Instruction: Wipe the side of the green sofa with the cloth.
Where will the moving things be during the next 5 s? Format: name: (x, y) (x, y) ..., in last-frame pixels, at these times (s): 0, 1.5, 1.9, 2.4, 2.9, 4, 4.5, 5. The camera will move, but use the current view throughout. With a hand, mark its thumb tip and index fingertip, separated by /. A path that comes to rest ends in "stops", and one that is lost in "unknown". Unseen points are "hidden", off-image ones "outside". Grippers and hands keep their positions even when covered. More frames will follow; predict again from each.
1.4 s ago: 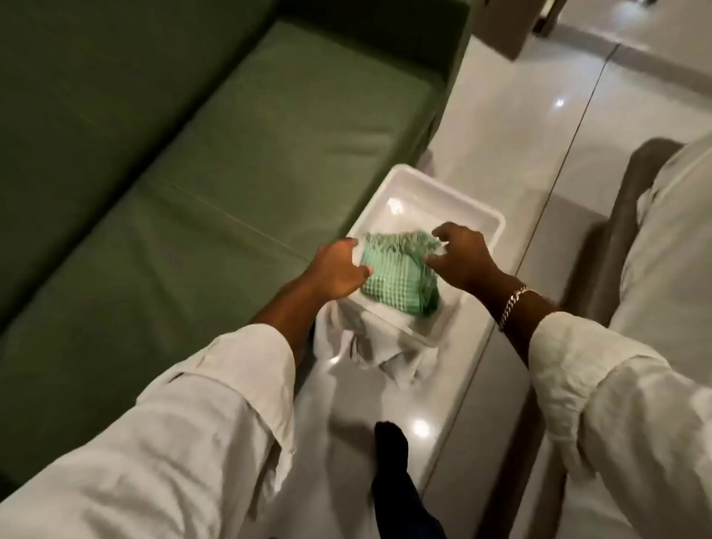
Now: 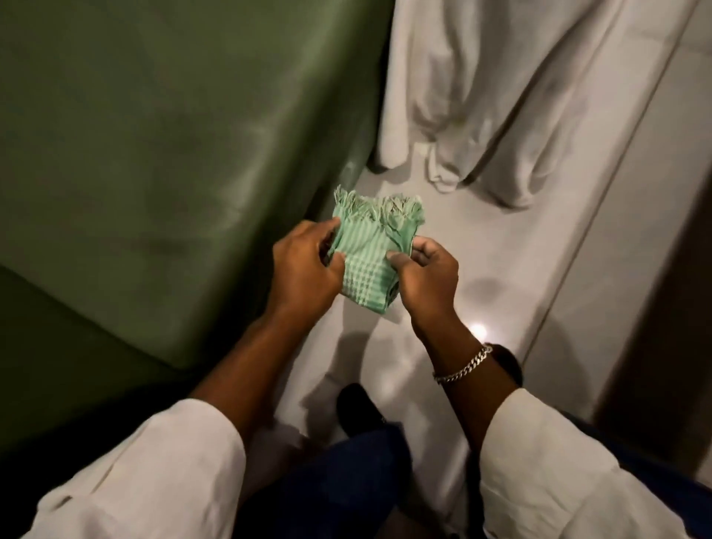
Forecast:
green checkered fringed cloth: (373, 249) (292, 279) (290, 281) (298, 266) (306, 254) (301, 274) (320, 240) (331, 218)
left hand: (341, 256)/(337, 221) (280, 248)/(229, 176) (280, 245)/(226, 173) (288, 241)/(236, 165) (293, 235)/(239, 153) (332, 175)/(288, 75) (357, 142)/(316, 32) (356, 139)/(320, 31)
right hand: (388, 259)/(390, 248) (287, 269)/(315, 264) (277, 280)/(306, 270) (291, 260)/(314, 251) (298, 247)/(322, 243) (295, 255)/(320, 250) (317, 223)/(343, 220) (328, 200)/(351, 197)

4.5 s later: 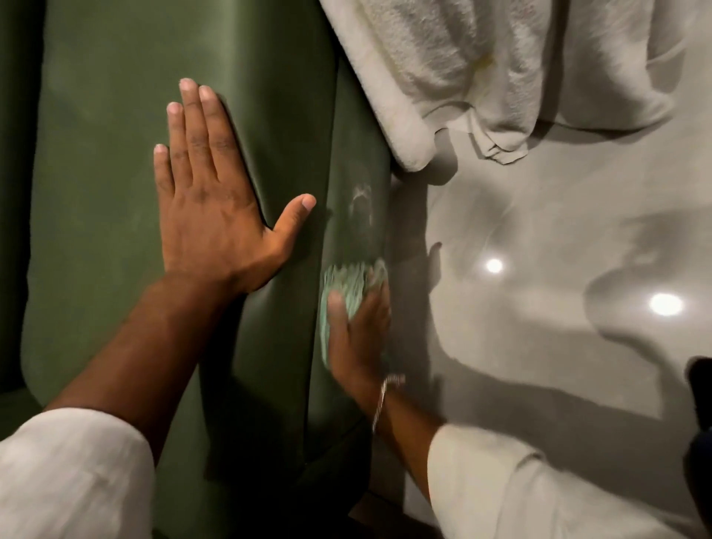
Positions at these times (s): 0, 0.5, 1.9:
green checkered fringed cloth: (352, 309) (354, 278) (359, 181)
right hand: (334, 293)/(375, 270) (336, 261)/(374, 240) (339, 167)/(360, 133)

